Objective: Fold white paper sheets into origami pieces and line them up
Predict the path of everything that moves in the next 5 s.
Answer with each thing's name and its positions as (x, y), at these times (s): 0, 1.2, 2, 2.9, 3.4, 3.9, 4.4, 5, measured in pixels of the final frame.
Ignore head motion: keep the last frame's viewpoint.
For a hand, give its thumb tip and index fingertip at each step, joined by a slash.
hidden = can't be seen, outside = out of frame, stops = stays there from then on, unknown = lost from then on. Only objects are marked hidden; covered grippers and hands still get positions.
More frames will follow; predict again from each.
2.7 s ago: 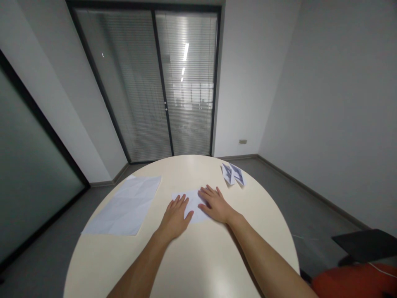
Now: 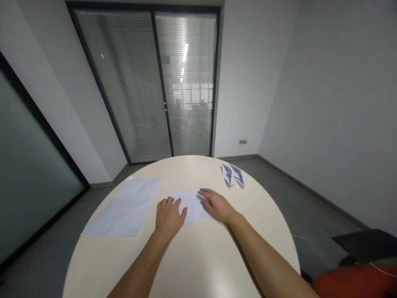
small folded white paper: (192, 206) (193, 202) (192, 201) (192, 197) stops
left hand: (184, 208)/(181, 201) (195, 219)/(195, 206) (193, 218)/(194, 207) (191, 214)/(192, 211) (191, 214)/(193, 216) (191, 210)/(193, 213) (188, 205)/(189, 204) (184, 204)/(185, 194)
right hand: (203, 201)/(197, 194) (199, 207)/(194, 203) (199, 216)/(196, 213) (201, 210)/(198, 211) stops

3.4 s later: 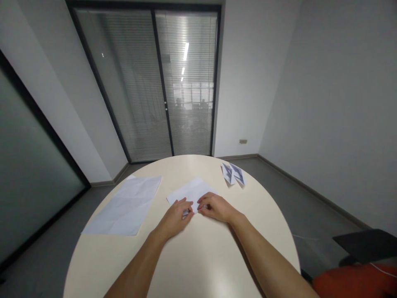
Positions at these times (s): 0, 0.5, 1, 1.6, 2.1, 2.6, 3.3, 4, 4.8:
left hand: (192, 213)/(194, 215) (192, 210)/(194, 213) (189, 205)/(190, 203) (185, 203)/(185, 194) (180, 204)/(186, 198) (189, 207)/(189, 203) (190, 211)/(184, 198) (191, 211)/(181, 197) (188, 211)/(185, 198)
right hand: (201, 211)/(198, 211) (199, 211)/(197, 211) (200, 209)/(198, 211) (201, 209)/(200, 211) (201, 205)/(201, 208) (200, 211)/(196, 202) stops

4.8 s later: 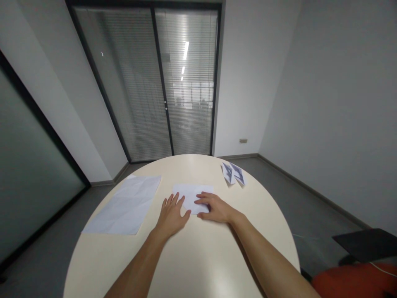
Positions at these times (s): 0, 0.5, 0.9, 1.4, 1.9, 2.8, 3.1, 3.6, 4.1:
left hand: (188, 210)/(184, 197) (193, 214)/(193, 201) (192, 213)/(193, 203) (192, 212)/(193, 208) (187, 209)/(190, 209) (187, 208)/(191, 208) (191, 214)/(196, 207) stops
right hand: (199, 218)/(195, 203) (198, 216)/(196, 203) (200, 214)/(199, 206) (202, 210)/(201, 209) (201, 209)/(200, 209) (204, 198)/(202, 197) (206, 197)/(203, 190) (205, 201)/(199, 199) (202, 206)/(196, 202)

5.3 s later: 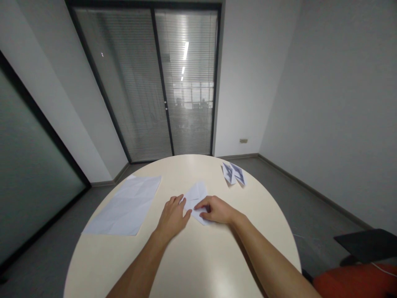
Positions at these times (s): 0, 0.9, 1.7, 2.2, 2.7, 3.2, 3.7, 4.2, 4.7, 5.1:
small folded white paper: (196, 201) (197, 205) (199, 215) (198, 210) (197, 214) stops
left hand: (190, 210)/(187, 200) (186, 210)/(190, 201) (190, 214)/(197, 204) (189, 209)/(194, 202) (190, 211)/(192, 204) (189, 214)/(191, 200) (193, 215)/(193, 199) stops
right hand: (202, 216)/(194, 210) (205, 203)/(201, 199) (199, 212)/(195, 200) (196, 225)/(197, 195) (199, 216)/(197, 199) (199, 221)/(194, 203) (198, 222)/(193, 199) (200, 217)/(196, 201) (196, 214)/(191, 200) (200, 210)/(196, 200)

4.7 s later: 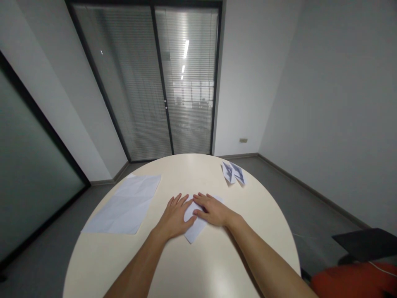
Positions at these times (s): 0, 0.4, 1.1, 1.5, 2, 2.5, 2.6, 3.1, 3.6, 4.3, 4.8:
small folded white paper: (197, 217) (196, 215) (195, 210) (196, 202) (194, 200) (194, 200) (194, 200) (194, 203) (195, 205) stops
left hand: (194, 217)/(193, 200) (192, 216)/(191, 200) (191, 212)/(191, 201) (194, 215)/(196, 204) (190, 212)/(193, 202) (189, 211)/(192, 203) (188, 210)/(192, 204) (185, 203)/(188, 200) (183, 205)/(187, 200) stops
right hand: (195, 213)/(190, 199) (198, 209)/(195, 199) (196, 224)/(196, 196) (195, 215)/(201, 191) (197, 214)/(196, 194) (199, 211)/(198, 202) (199, 209)/(198, 202) (205, 197)/(202, 195) (208, 196)/(203, 193) (213, 197)/(205, 190) (215, 196)/(207, 189)

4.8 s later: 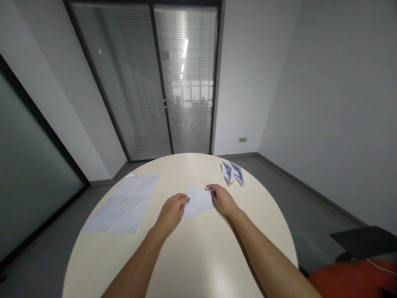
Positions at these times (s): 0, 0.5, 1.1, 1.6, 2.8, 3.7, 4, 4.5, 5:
small folded white paper: (197, 203) (196, 198) (194, 198) (185, 201) (189, 198) (191, 194) stops
left hand: (181, 206)/(190, 201) (182, 206)/(191, 201) (185, 205)/(189, 201) (186, 204)/(185, 197) (193, 216)/(194, 203) (187, 208)/(195, 204) (184, 208)/(190, 205) (183, 202)/(185, 202) (180, 197)/(181, 197)
right hand: (215, 194)/(207, 187) (194, 211)/(189, 200) (202, 200)/(201, 191) (199, 208)/(199, 214) (203, 200)/(197, 195) (201, 202)/(197, 197) (201, 201)/(198, 199) (203, 197)/(203, 201) (205, 191)/(205, 193)

